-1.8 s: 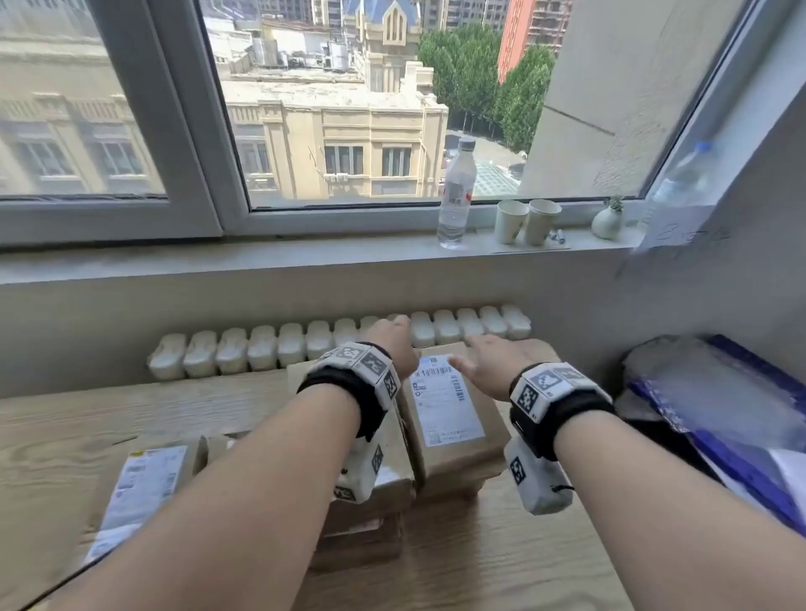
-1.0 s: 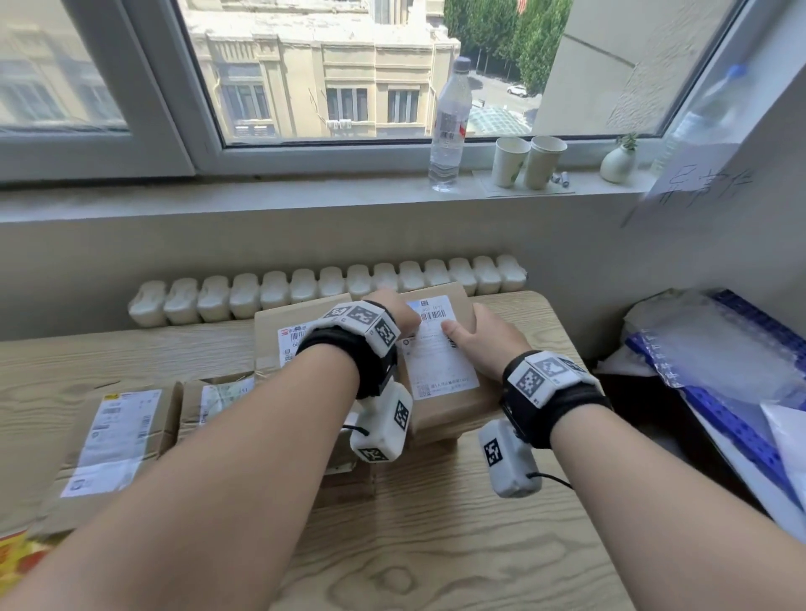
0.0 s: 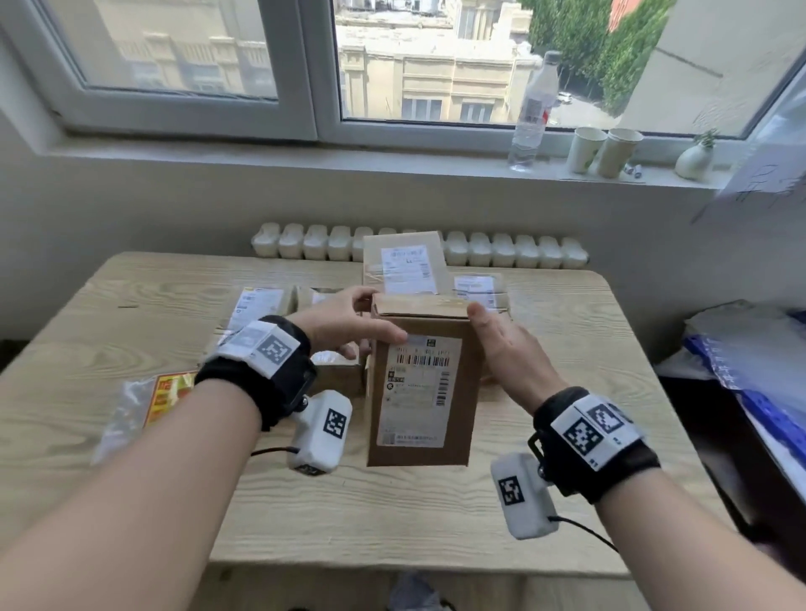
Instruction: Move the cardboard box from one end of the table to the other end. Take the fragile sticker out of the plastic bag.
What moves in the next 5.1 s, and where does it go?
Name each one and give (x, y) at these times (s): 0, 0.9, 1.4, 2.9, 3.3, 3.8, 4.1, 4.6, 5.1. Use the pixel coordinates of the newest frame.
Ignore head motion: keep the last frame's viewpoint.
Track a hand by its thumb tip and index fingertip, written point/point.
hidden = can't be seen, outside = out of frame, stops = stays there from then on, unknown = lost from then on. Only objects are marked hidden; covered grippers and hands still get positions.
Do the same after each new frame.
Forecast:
tall cardboard box with white label: (422, 378) (373, 412) (370, 409) (353, 391) stops
clear plastic bag of fragile stickers: (151, 406) (151, 406) (151, 406) (212, 454) (206, 457) (191, 433) (212, 427) (216, 389) (210, 322)
left hand: (403, 337)/(389, 298) (345, 434)/(350, 357) (342, 383)/(338, 355) (175, 431)/(158, 430) (158, 464)/(172, 446) (149, 441)/(172, 424) (162, 394)/(171, 413) (149, 350)/(171, 398) (103, 323)/(120, 417)
right hand: (472, 294)/(455, 328) (418, 372)/(430, 384) (408, 336)/(416, 342) (251, 446)/(230, 439) (257, 436)/(252, 436) (192, 396)/(209, 398) (208, 395)/(203, 390) (210, 376)/(207, 350) (184, 312)/(192, 290)

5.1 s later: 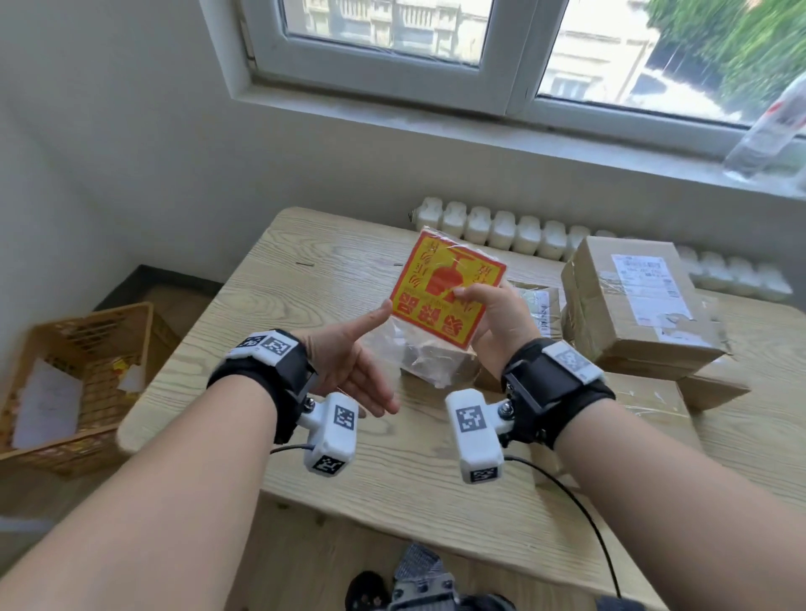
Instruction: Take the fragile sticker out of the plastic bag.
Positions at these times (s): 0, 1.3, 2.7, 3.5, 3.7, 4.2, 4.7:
clear plastic bag of fragile stickers: (441, 306) (395, 366) (386, 371) (381, 374) (386, 374) (363, 376) (345, 409)
yellow and red fragile sticker: hidden hidden (379, 380) (378, 381) (382, 376) (398, 354) (441, 358)
left hand: (389, 299)/(394, 395) (392, 344)/(400, 340) (369, 346)/(377, 341) (342, 363)/(355, 340) (353, 354)/(356, 338) (329, 365)/(336, 360) (307, 377)/(301, 384)
right hand: (451, 298)/(450, 275) (422, 315)/(429, 316) (385, 353)/(401, 354) (414, 363)/(413, 356) (411, 368)/(408, 353) (422, 352)/(427, 360) (459, 331)/(443, 336)

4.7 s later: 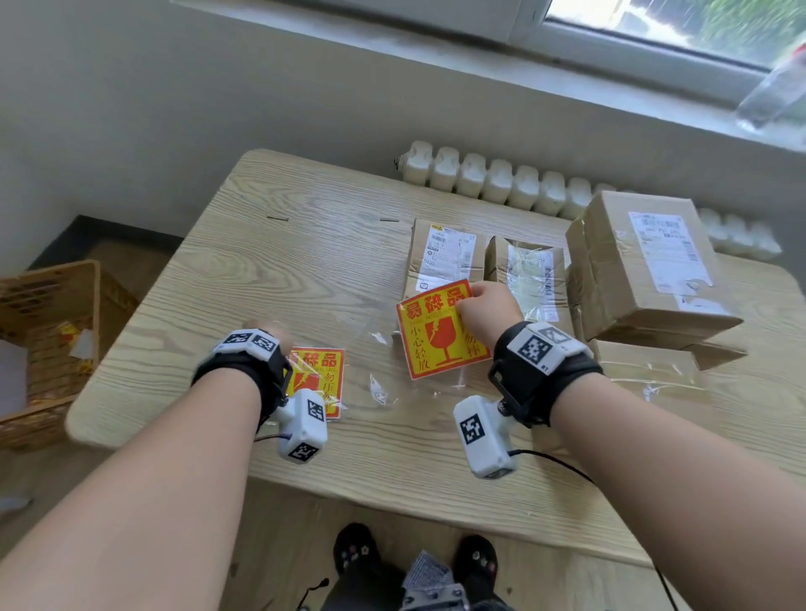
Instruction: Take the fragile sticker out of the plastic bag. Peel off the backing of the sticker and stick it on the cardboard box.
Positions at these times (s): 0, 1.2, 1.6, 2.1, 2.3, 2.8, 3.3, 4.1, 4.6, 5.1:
clear plastic bag of fragile stickers: (330, 378) (414, 406) stops
yellow and red fragile sticker: (442, 329) (621, 279) (648, 279) (660, 282) (655, 281) (658, 268) (634, 269) (627, 259) (621, 259) (629, 224)
left hand: (287, 347)/(281, 354) (549, 318)/(555, 318) (581, 310)/(586, 313) (600, 299)/(606, 303) (601, 300)/(608, 305) (655, 258)/(650, 257) (642, 258)/(661, 268) (649, 242)/(651, 253) (644, 250)/(648, 256) (611, 246)/(627, 244)
right hand: (463, 299)/(445, 304) (653, 261)/(647, 263) (675, 259)/(672, 261) (681, 260)/(682, 263) (676, 260)/(671, 260) (675, 243)/(660, 229) (647, 271)/(639, 250) (662, 237)/(638, 235) (657, 245)/(654, 253) (636, 255)/(636, 249)

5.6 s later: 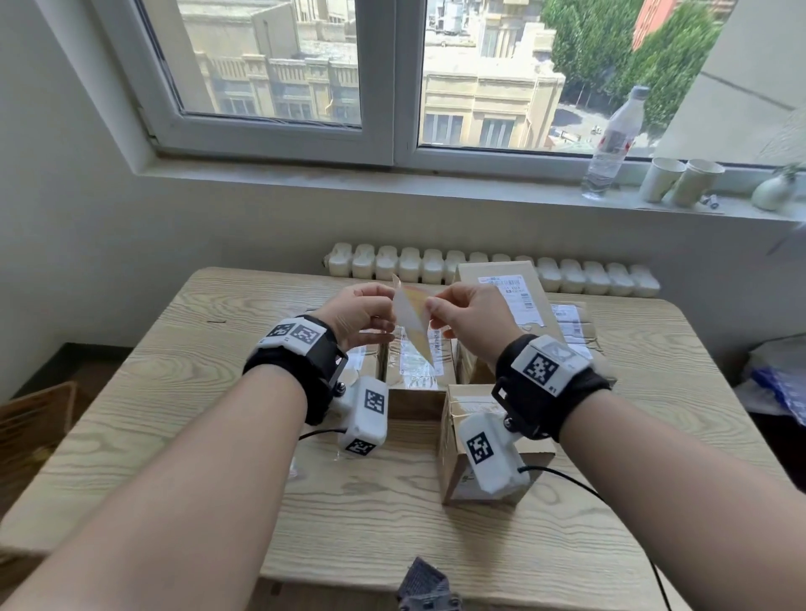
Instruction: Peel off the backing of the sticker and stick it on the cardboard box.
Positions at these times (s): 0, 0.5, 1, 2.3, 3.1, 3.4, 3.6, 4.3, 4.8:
yellow and red fragile sticker: (419, 317) (402, 299) (366, 299) (408, 312) (493, 379) (501, 398) (497, 406) (501, 412) (502, 415)
white sticker backing paper: (405, 315) (366, 303) (259, 351) hidden (250, 391) stops
left hand: (394, 317)/(404, 303) (338, 318)/(337, 306) (228, 369)/(251, 365) (376, 307)/(386, 305) (456, 386)/(460, 377) (467, 397)/(453, 385) (469, 402)/(449, 386) (472, 414)/(454, 396) (466, 418)/(454, 403)
right hand: (428, 299)/(425, 309) (430, 286)/(423, 299) (391, 298)/(378, 308) (390, 312)/(395, 312) (533, 383)/(520, 376) (530, 396)/(523, 391) (524, 407)/(520, 397) (529, 409)/(526, 402) (527, 408)/(528, 405)

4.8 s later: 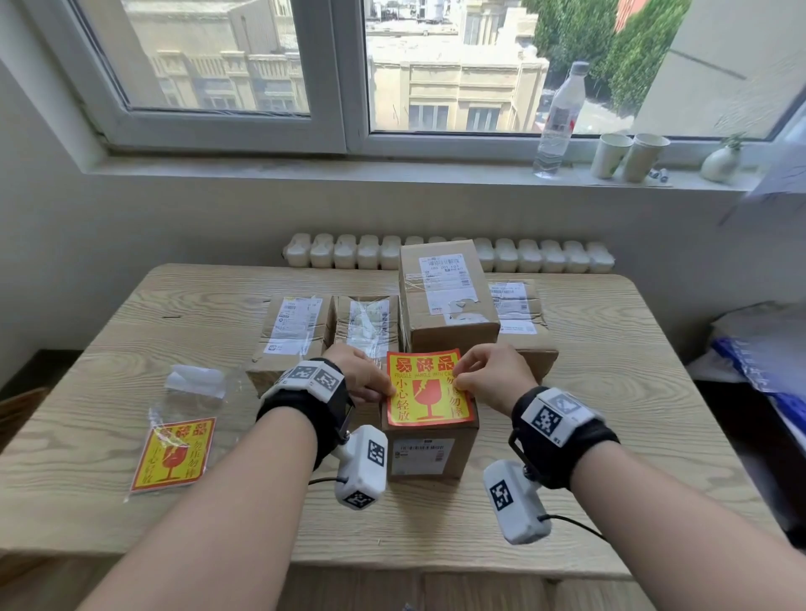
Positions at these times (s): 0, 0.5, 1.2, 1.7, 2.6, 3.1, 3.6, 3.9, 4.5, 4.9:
tall cardboard box with white label: (428, 426) (428, 426) (428, 426) (428, 426) (428, 426) (431, 428) (510, 408) (591, 381) (643, 309) (605, 301)
yellow and red fragile sticker: (428, 388) (428, 393) (427, 394) (429, 396) (430, 397) (432, 401) (514, 380) (605, 347) (658, 254) (622, 273)
left hand: (393, 393)/(380, 379) (399, 394)/(381, 379) (428, 426)/(387, 414) (409, 359)/(389, 372) (404, 372)/(418, 355) (415, 405)/(403, 382) (486, 385)/(479, 379) (579, 351)/(563, 350) (638, 258)/(609, 272) (599, 276)/(590, 278)
right hand: (454, 380)/(453, 377) (444, 394)/(451, 381) (450, 421)/(472, 386) (439, 365)/(469, 376) (448, 363)/(443, 355) (454, 379)/(471, 377) (531, 360)/(552, 375) (625, 326)/(635, 356) (695, 244)/(694, 269) (654, 273)/(645, 285)

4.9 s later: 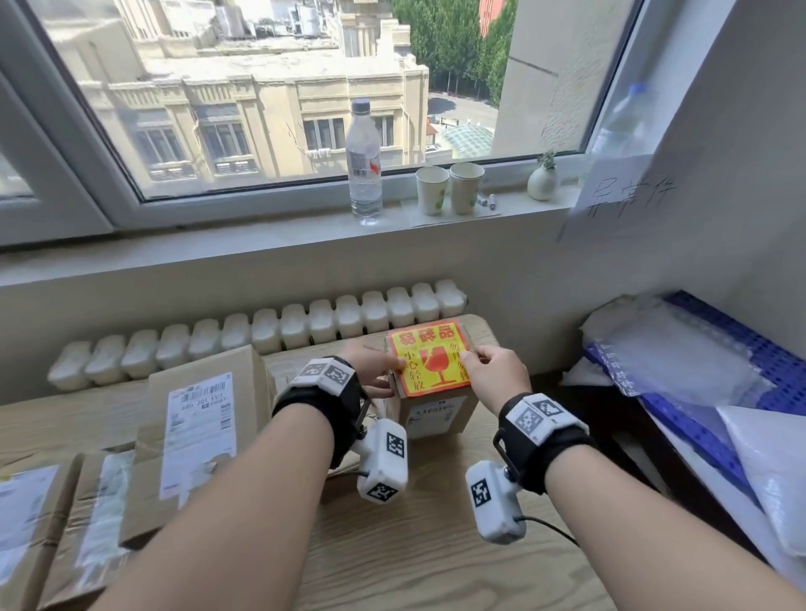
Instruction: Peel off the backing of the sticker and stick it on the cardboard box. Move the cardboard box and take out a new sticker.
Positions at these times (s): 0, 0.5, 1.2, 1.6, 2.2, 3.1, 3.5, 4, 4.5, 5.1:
yellow and red fragile sticker: (431, 357) (414, 357) (420, 360) (420, 360) (420, 360) (420, 360) (420, 360) (420, 360) (420, 360) hidden
small dented cardboard box: hidden hidden (330, 424) (341, 445) outside outside outside outside outside outside
left hand: (406, 365)/(402, 365) (392, 367)/(380, 359) (336, 428)/(322, 432) unknown
right hand: (466, 350)/(464, 360) (446, 355)/(456, 348) (396, 459)/(397, 451) (382, 470)/(390, 441) (369, 581)/(406, 586) outside outside outside outside outside

